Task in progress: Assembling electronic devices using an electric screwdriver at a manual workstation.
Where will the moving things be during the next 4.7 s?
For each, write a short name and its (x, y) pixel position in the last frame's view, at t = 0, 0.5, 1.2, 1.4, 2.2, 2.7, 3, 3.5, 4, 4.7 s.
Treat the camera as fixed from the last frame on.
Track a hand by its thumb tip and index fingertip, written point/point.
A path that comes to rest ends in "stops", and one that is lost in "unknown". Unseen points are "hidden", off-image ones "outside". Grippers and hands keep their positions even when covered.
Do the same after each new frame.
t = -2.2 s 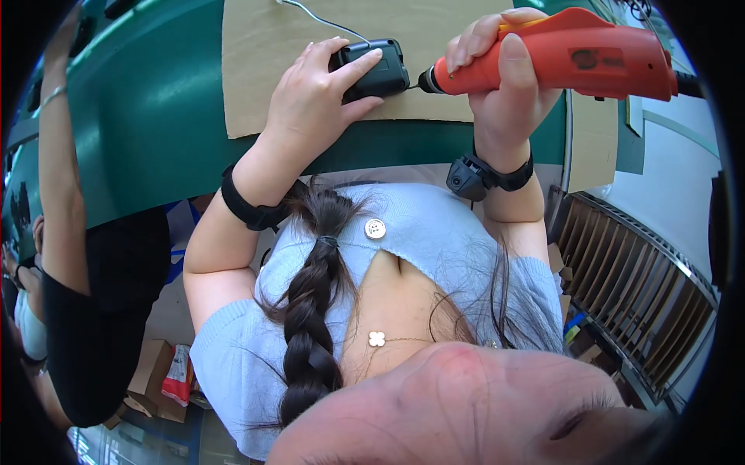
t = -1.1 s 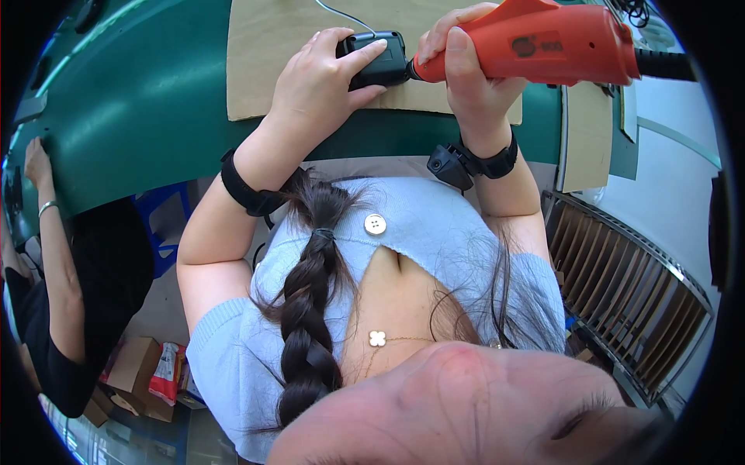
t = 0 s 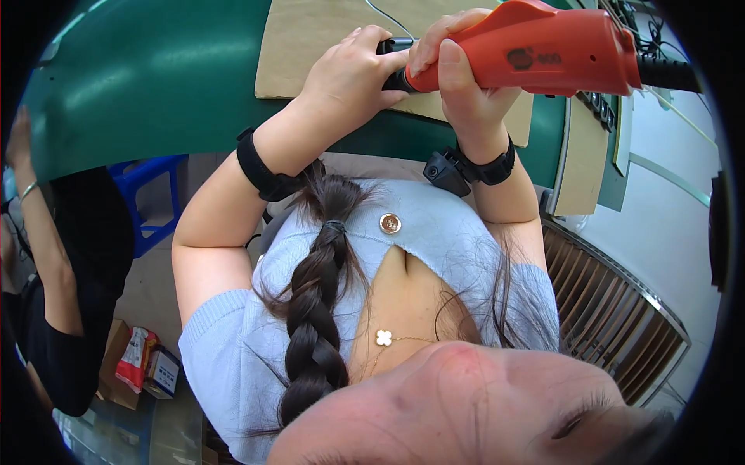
red electric screwdriver: (518, 56) (569, 82) (403, 25) (403, 25) (403, 25) (403, 25) (403, 25) (389, 28) (406, 22) (486, 30)
black wired device: (393, 60) (407, 68) (466, 73) (515, 98) (577, 111) (570, 87) (577, 110) stops
black wired device: hidden hidden outside outside outside outside outside outside outside (389, 57)
left hand: (395, 91)/(414, 52) (397, 95)/(419, 54) (421, 101)/(447, 36) (447, 105)/(488, 41) (358, 37)/(390, 0) outside outside outside outside (363, 92)/(388, 49)
right hand: (441, 41)/(473, 5) (546, 62)/(538, 33) (474, 53)/(441, 17) (531, 77)/(489, 32) (571, 102)/(580, 114) (562, 81)/(576, 94) (545, 59)/(565, 55) (382, 42)/(398, 18) (400, 34)/(419, 20) outside

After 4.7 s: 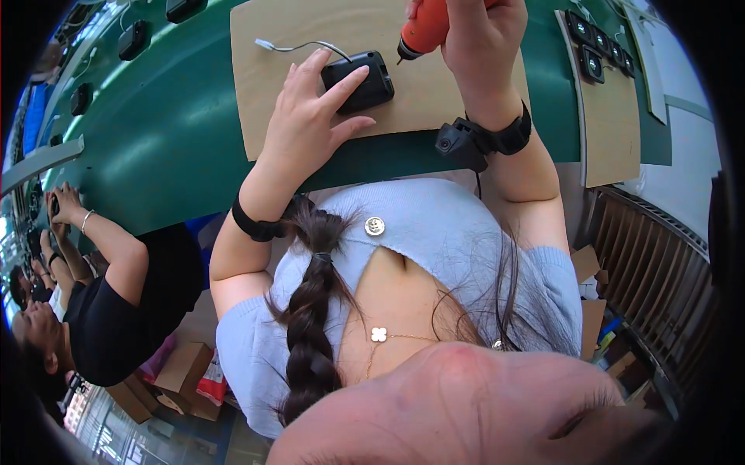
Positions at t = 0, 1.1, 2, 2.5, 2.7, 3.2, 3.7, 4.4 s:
red electric screwdriver: (433, 19) (426, 3) outside outside outside outside (471, 13) (490, 39)
right hand: outside (370, 9)/outside (323, 9)/outside (302, 8)/outside (326, 14)/outside (278, 34)/outside (381, 8)/outside (427, 25)/outside

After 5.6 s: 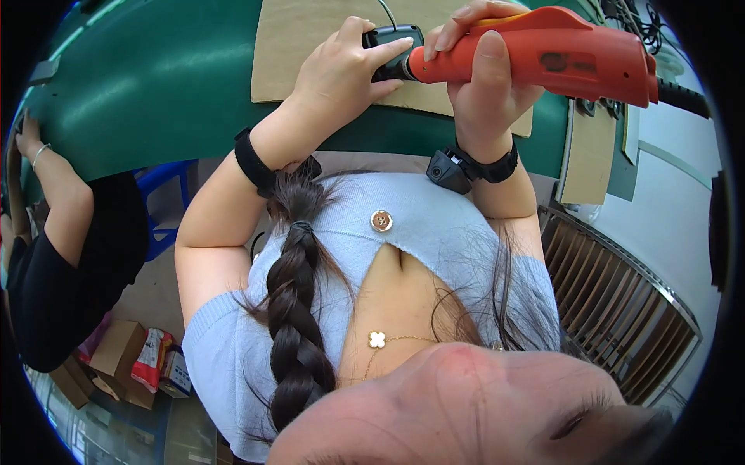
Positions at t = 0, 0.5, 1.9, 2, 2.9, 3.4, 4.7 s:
red electric screwdriver: (530, 58) (525, 63) (453, 24) (451, 29) (403, 30) stops
black wired device: (392, 52) (394, 54) (392, 53) (407, 59) (559, 100) (590, 115) (607, 117)
left hand: (390, 80)/(408, 43) (389, 83)/(408, 45) (391, 84)/(406, 30) (396, 90)/(419, 37) (395, 59)/(420, 29) (379, 62)/(404, 30) outside
right hand: (486, 36)/(486, 8) (466, 37)/(481, 15) (455, 26)/(473, 11) (464, 23)/(486, 2) (614, 129)/(628, 140) (598, 101)/(606, 104) (621, 113)/(622, 105)

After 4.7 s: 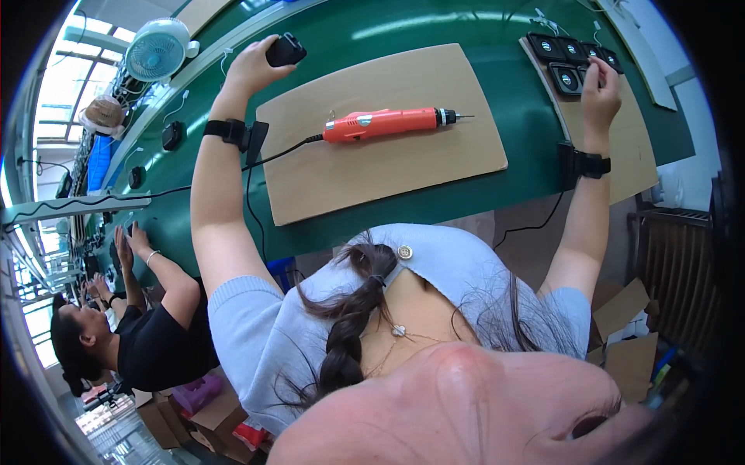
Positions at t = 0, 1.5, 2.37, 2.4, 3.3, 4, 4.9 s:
red electric screwdriver: (387, 123) (408, 91) (423, 70) (414, 73) (354, 108) (388, 74) (350, 97)
black wired device: (285, 50) (341, 157) (344, 156) (342, 156) (351, 156) (357, 156) (366, 157)
left hand: (290, 66)/(276, 34) (350, 177)/(335, 144) (356, 178)/(340, 144) (354, 179)/(339, 145) (358, 178)/(347, 143) (365, 178)/(352, 144) (375, 176)/(363, 143)
right hand: (595, 64)/(591, 56) (419, 106)/(412, 88) (374, 68)/(380, 51) (364, 65)/(372, 49) (321, 79)/(322, 67) (320, 92)/(319, 77) (293, 124)/(290, 84)

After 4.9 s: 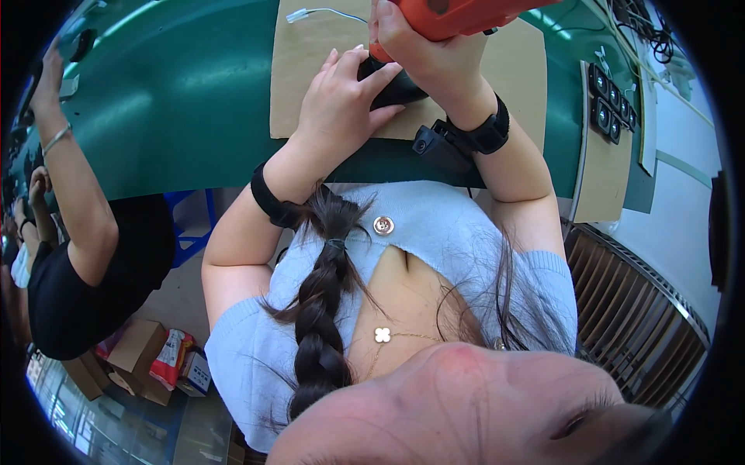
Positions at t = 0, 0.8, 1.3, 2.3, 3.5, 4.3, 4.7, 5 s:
red electric screwdriver: (448, 16) (540, 55) (512, 46) (503, 43) (443, 33) (450, 35) (394, 60) (394, 60)
black wired device: (393, 81) (390, 71) (385, 69) (378, 64) (370, 72) (400, 85) (445, 77) (575, 104)
left hand: (395, 106)/(402, 65) (384, 98)/(391, 56) (381, 97)/(390, 55) (372, 93)/(380, 50) (381, 92)/(380, 58) (388, 111)/(396, 56) (422, 100)/(457, 45) (477, 79)/(535, 42)
right hand: (375, 8)/outside (485, 33)/(503, 16) (442, 40)/(454, 28) (425, 26)/outside (358, 62)/(364, 28) (445, 38)/(467, 21) (496, 69)/(431, 38) (610, 123)/(581, 69)

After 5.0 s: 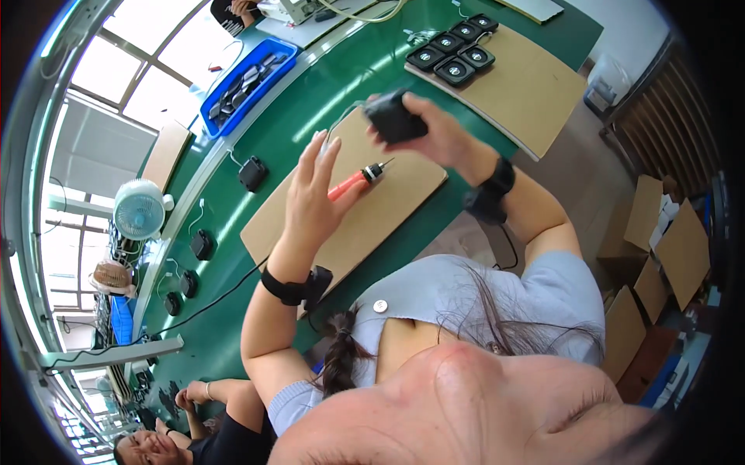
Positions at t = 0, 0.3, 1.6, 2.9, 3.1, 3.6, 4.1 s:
black wired device: (396, 117) (509, 35) (520, 68) (527, 72) (526, 70) (458, 85) (458, 85)
black wired device: hidden hidden hidden (204, 76) (231, 146) (309, 305) (322, 313)
left hand: (354, 183)/(333, 140) (248, 131)/(235, 104) (263, 86)/(251, 67) (216, 75)/(196, 74) (247, 155)/(225, 125) (323, 309)/(298, 285) (334, 319)/(313, 296)
right hand: (410, 91)/(374, 101) (494, 37)/(514, 23) (520, 58)/(528, 54) (529, 62)/(531, 58) (529, 62)/(532, 58) (451, 54)/(443, 45) (346, 282)/(321, 269)

